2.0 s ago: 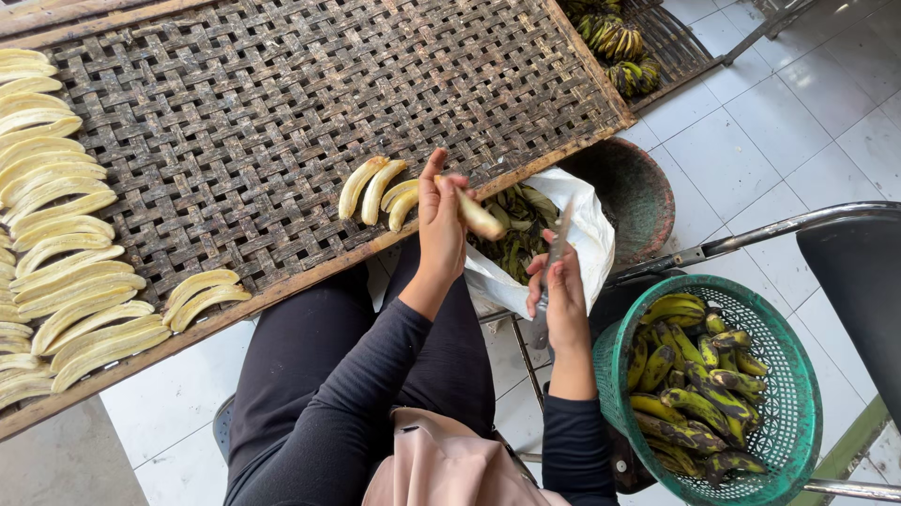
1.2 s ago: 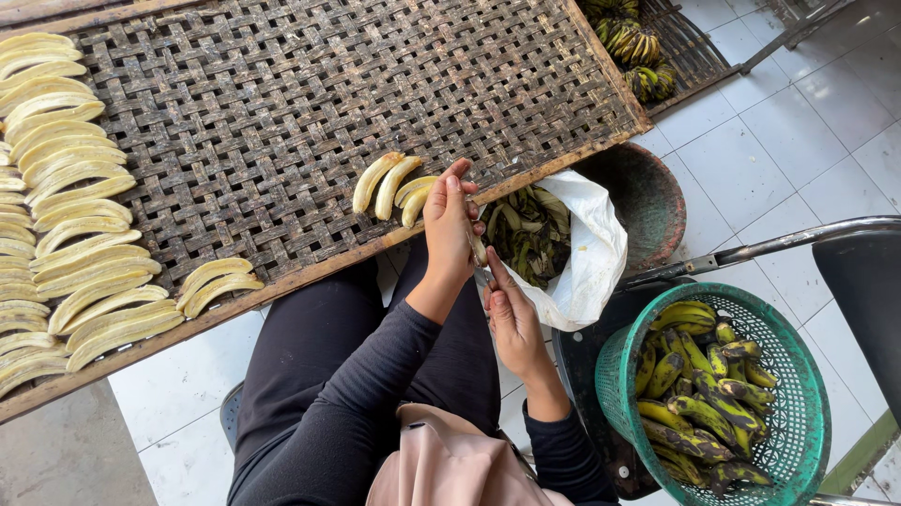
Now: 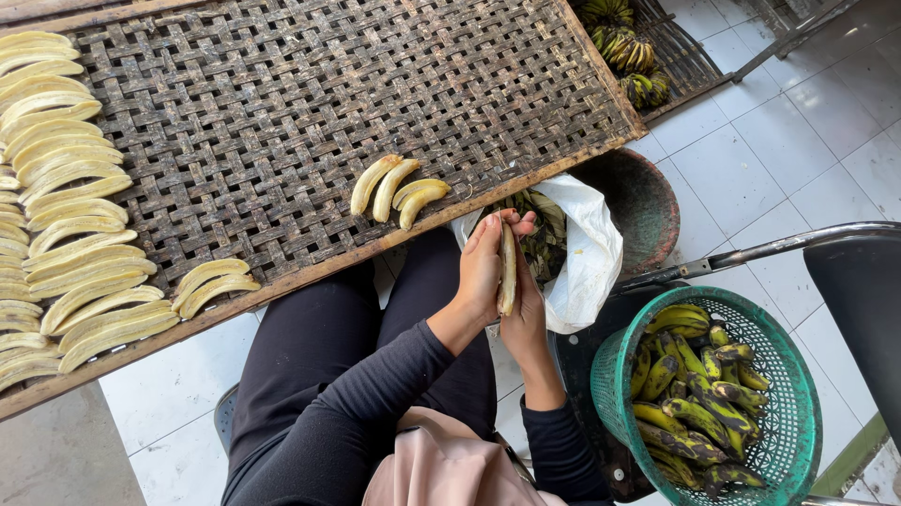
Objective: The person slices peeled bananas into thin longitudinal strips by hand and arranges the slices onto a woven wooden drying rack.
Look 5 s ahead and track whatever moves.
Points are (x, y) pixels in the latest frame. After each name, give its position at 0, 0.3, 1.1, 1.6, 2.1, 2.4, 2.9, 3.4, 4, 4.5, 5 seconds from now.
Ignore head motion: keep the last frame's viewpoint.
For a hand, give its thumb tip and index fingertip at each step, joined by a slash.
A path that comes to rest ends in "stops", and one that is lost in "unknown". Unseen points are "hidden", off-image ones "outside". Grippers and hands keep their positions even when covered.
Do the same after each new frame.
kitchen knife: hidden hidden (556, 257) (509, 251) (518, 251) (516, 252) (528, 262) (760, 388) (736, 408) (645, 294) (552, 234)
peeled banana: (507, 267) (503, 256) (302, 182) (214, 245) (181, 205) (205, 221) (171, 270) (178, 257) (186, 242) stops
spotted green-skinned banana: hidden hidden hidden hidden hidden hidden hidden hidden hidden (593, 287) (541, 243)
left hand: (489, 217)/(515, 217) (486, 209)/(526, 202) (304, 203)/(307, 189) (209, 255)/(205, 238) (196, 207)/(188, 199) (192, 209)/(195, 198) (144, 273)/(145, 267) (237, 215)/(230, 202) (602, 371)/(624, 352) (590, 309)/(614, 267) (535, 251)/(541, 214)
right hand: (501, 276)/(515, 237) (515, 273)/(520, 238) (552, 282)/(567, 257) (512, 280)/(525, 251) (517, 280)/(535, 251) (517, 280)/(534, 254) (533, 286)/(545, 260) (727, 404)/(746, 390) (710, 429)/(733, 424) (612, 292)/(623, 274) (557, 258)/(577, 224)

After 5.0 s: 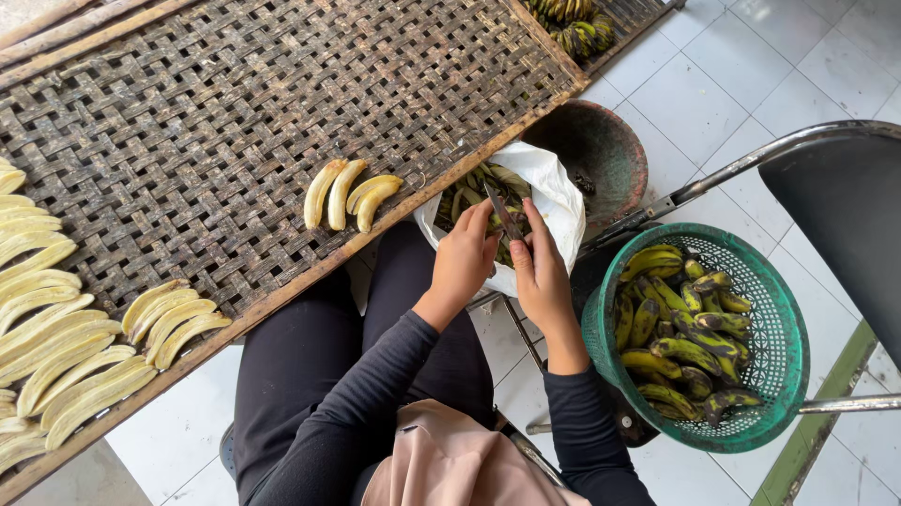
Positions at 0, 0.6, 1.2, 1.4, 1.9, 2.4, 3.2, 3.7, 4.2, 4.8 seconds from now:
kitchen knife: (505, 218) (524, 231) (541, 239) (541, 230) (528, 236) (554, 207) (559, 189) (511, 219) (591, 179) (538, 209)
spotted green-skinned banana: (498, 228) (501, 235) (448, 224) (447, 199) (470, 212) (481, 218) (472, 223) (470, 202) (464, 219) (495, 227)
left hand: (495, 237)/(492, 199) (488, 241)/(501, 212) (456, 219)/(442, 216) (452, 209)/(416, 187) (467, 208)/(474, 204) (470, 213)/(486, 196) (461, 215)/(489, 208) (484, 226)/(472, 195) (462, 210)/(478, 203) (505, 249)/(495, 206)
right hand: (515, 241)/(529, 202) (536, 222)/(513, 229) (559, 217)/(532, 229) (550, 220)/(538, 209) (511, 243)/(511, 226) (530, 222)/(523, 218) (554, 216)/(557, 209) (485, 230)/(488, 224) (559, 199)/(564, 199) (510, 216)/(504, 209)

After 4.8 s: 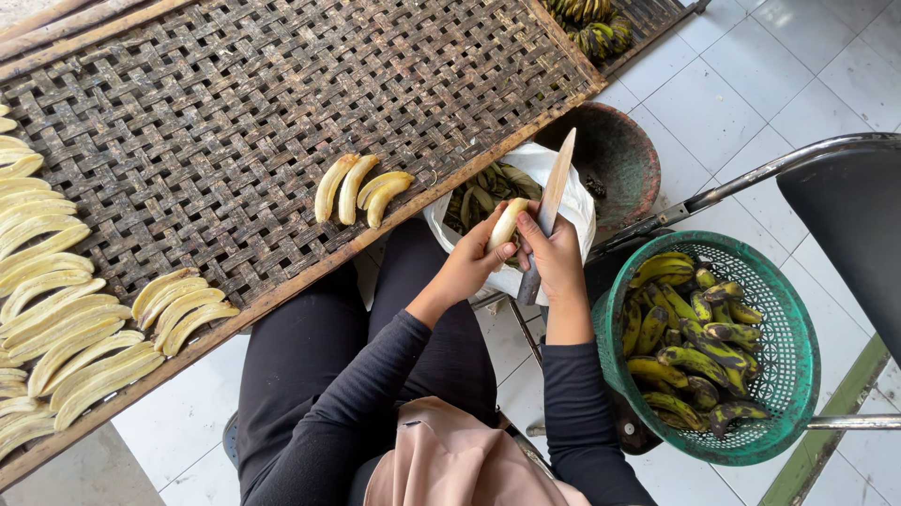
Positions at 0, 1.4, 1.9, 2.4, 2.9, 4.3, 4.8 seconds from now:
kitchen knife: (549, 208) (546, 213) (640, 202) (490, 295) (455, 291) hidden hidden
spotted green-skinned banana: (505, 225) (497, 247) (473, 250) (446, 229) (433, 245) (471, 254) (481, 263)
left hand: (514, 247)/(506, 204) (490, 225)/(520, 244) (479, 223)/(480, 190) (417, 188)/(428, 166) (404, 188)/(411, 167) (446, 204)/(471, 197) (456, 203)/(482, 196)
right hand: (521, 214)/(515, 207) (517, 228)/(511, 226) (595, 191)/(592, 184) (508, 293)/(503, 250) (468, 311)/(462, 269) (492, 275)/(487, 236) (496, 272)/(495, 229)

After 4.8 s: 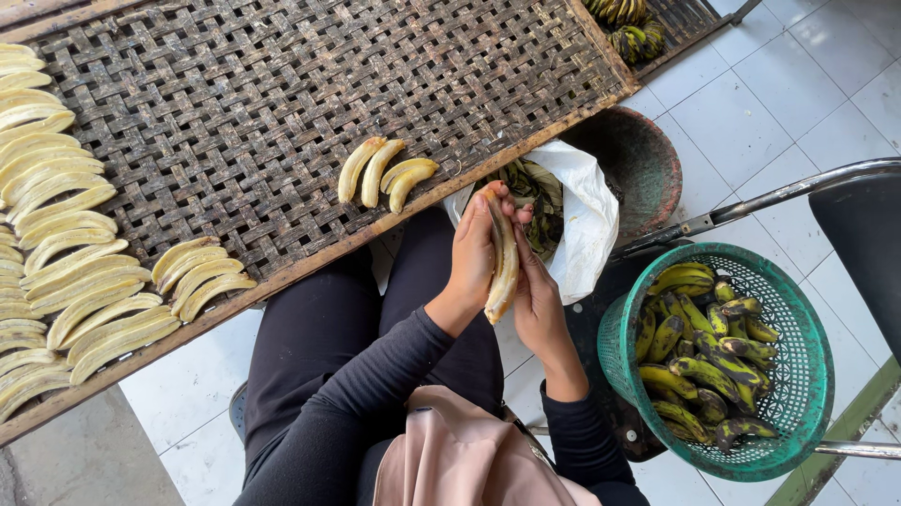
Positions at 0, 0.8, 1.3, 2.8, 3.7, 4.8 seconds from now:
kitchen knife: hidden (531, 210) (788, 323) (574, 242) (560, 214) (536, 218)
spotted green-skinned banana: (505, 256) (469, 246) (304, 163) (328, 153) stops
small yellow-green banana: hidden hidden hidden (568, 233) (550, 236) (502, 210)
left hand: (480, 194)/(507, 189) (453, 197)/(494, 188) (315, 129)/(305, 112) (560, 247)/(564, 212) (534, 239)/(554, 211) (488, 201)/(514, 183)
right hand: (514, 267)/(517, 224) (534, 238)/(547, 191) (757, 343)/(794, 327) (582, 265)/(603, 226) (566, 241)/(569, 230) (520, 225)/(527, 216)

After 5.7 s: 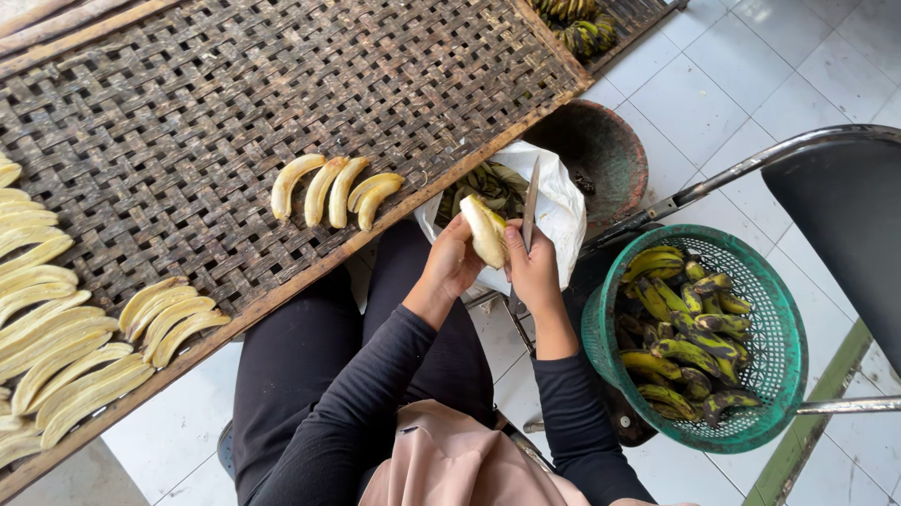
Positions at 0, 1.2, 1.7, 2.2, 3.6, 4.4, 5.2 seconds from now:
kitchen knife: (528, 225) (537, 226) (448, 266) (438, 269) (673, 245) (658, 237) (525, 217)
small yellow-green banana: (483, 229) (480, 224) (430, 230) (428, 231) (404, 183) (284, 154) (284, 154)
yellow-green banana: hidden hidden hidden hidden hidden (592, 242) (518, 243)
left hand: (471, 213)/(485, 204) (454, 203)/(454, 184) (411, 193)/(427, 180) (407, 192)/(426, 176) (407, 186)/(392, 180) (566, 282)/(579, 231) (507, 239)/(520, 209)
right hand: (508, 228)/(498, 233) (501, 231)/(506, 227) (464, 285)/(453, 245) (456, 289)/(448, 246) (643, 274)/(670, 272) (599, 250)/(624, 248) (529, 243)/(540, 223)

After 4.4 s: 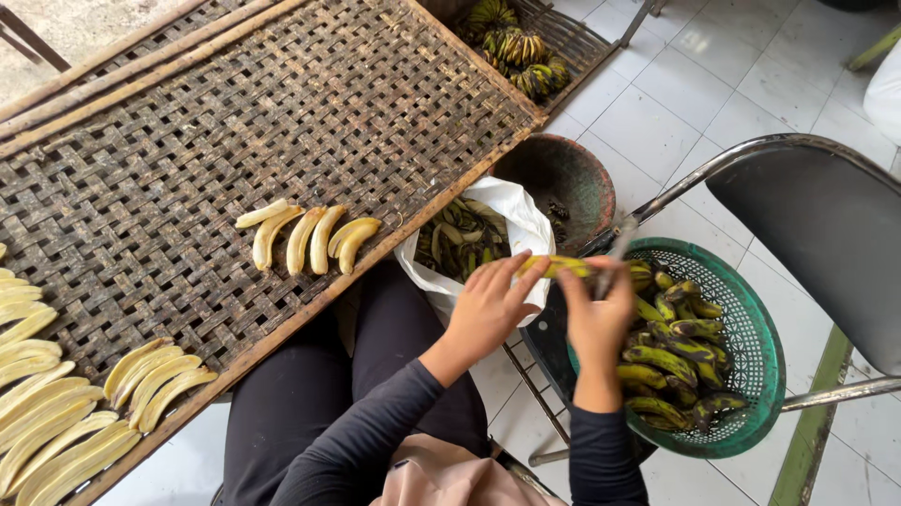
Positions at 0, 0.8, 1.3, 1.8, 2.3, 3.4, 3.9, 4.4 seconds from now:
kitchen knife: (615, 256) (490, 249) (499, 257) (495, 264) (466, 281) (523, 211) (484, 239) (508, 251)
yellow-green banana: (555, 266) (485, 273) (454, 255) (433, 238) (447, 248) (467, 257) (461, 237) (464, 256)
left hand: (535, 307)/(539, 257) (475, 270)/(482, 241) (456, 260)/(457, 234) (423, 236)/(425, 217) (436, 237)/(455, 237) (457, 250)/(474, 238) (465, 248)/(460, 235) (459, 252)/(473, 243)
right hand: (564, 273)/(586, 269) (495, 272)/(505, 252) (515, 235)/(487, 257) (502, 251)/(494, 226) (475, 296)/(465, 254) (522, 231)/(525, 207) (474, 256)/(477, 251) (492, 250)/(480, 258)

